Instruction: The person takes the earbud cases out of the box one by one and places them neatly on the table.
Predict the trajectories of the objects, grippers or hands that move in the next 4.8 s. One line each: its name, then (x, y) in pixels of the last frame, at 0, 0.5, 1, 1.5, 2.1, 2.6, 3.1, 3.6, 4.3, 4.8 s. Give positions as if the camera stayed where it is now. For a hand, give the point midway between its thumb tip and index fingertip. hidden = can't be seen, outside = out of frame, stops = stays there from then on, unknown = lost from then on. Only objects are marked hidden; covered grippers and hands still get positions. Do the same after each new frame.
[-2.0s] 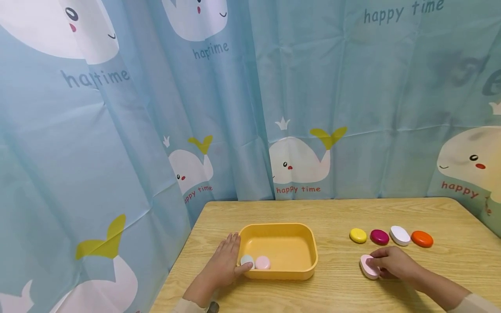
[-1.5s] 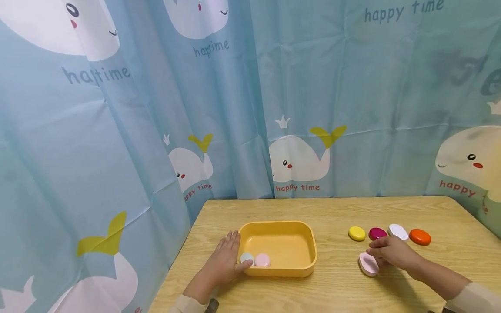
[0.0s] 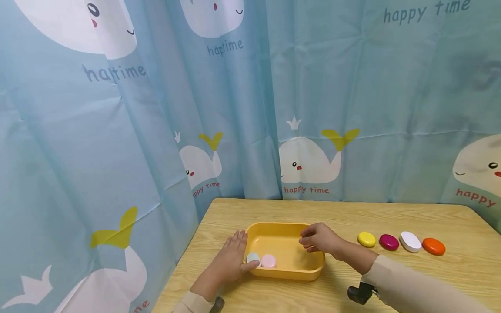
pink rounded earbud case: (268, 261) (268, 261) (268, 261) (268, 261) (266, 263) (267, 263) (271, 260) (280, 258) (292, 258) (305, 255)
right hand: (300, 241) (287, 248) (279, 253) (268, 259) (265, 261) (266, 265) (269, 260) (278, 258) (290, 257) (302, 255)

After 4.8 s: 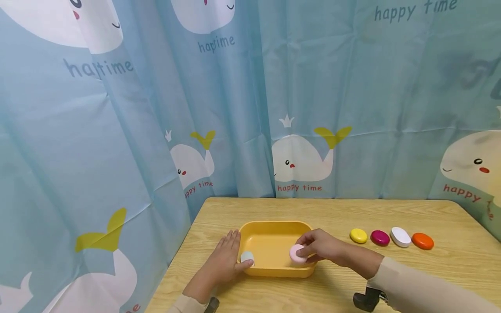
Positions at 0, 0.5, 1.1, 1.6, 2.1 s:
pink rounded earbud case: (298, 253) (313, 252) (335, 253) (351, 256) (364, 260)
right hand: (296, 253) (310, 250) (334, 251) (351, 254) (364, 259)

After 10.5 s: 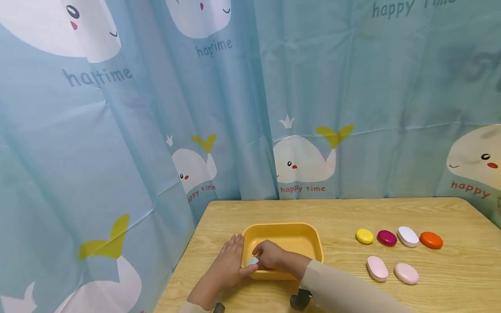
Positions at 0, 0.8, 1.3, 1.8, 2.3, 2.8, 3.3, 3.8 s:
light blue earbud case: (253, 262) (266, 261) (280, 261) (294, 258) (311, 254) (330, 256) (350, 257) (372, 259)
right hand: (254, 263) (264, 262) (277, 261) (293, 254) (309, 251) (328, 253) (350, 254) (372, 257)

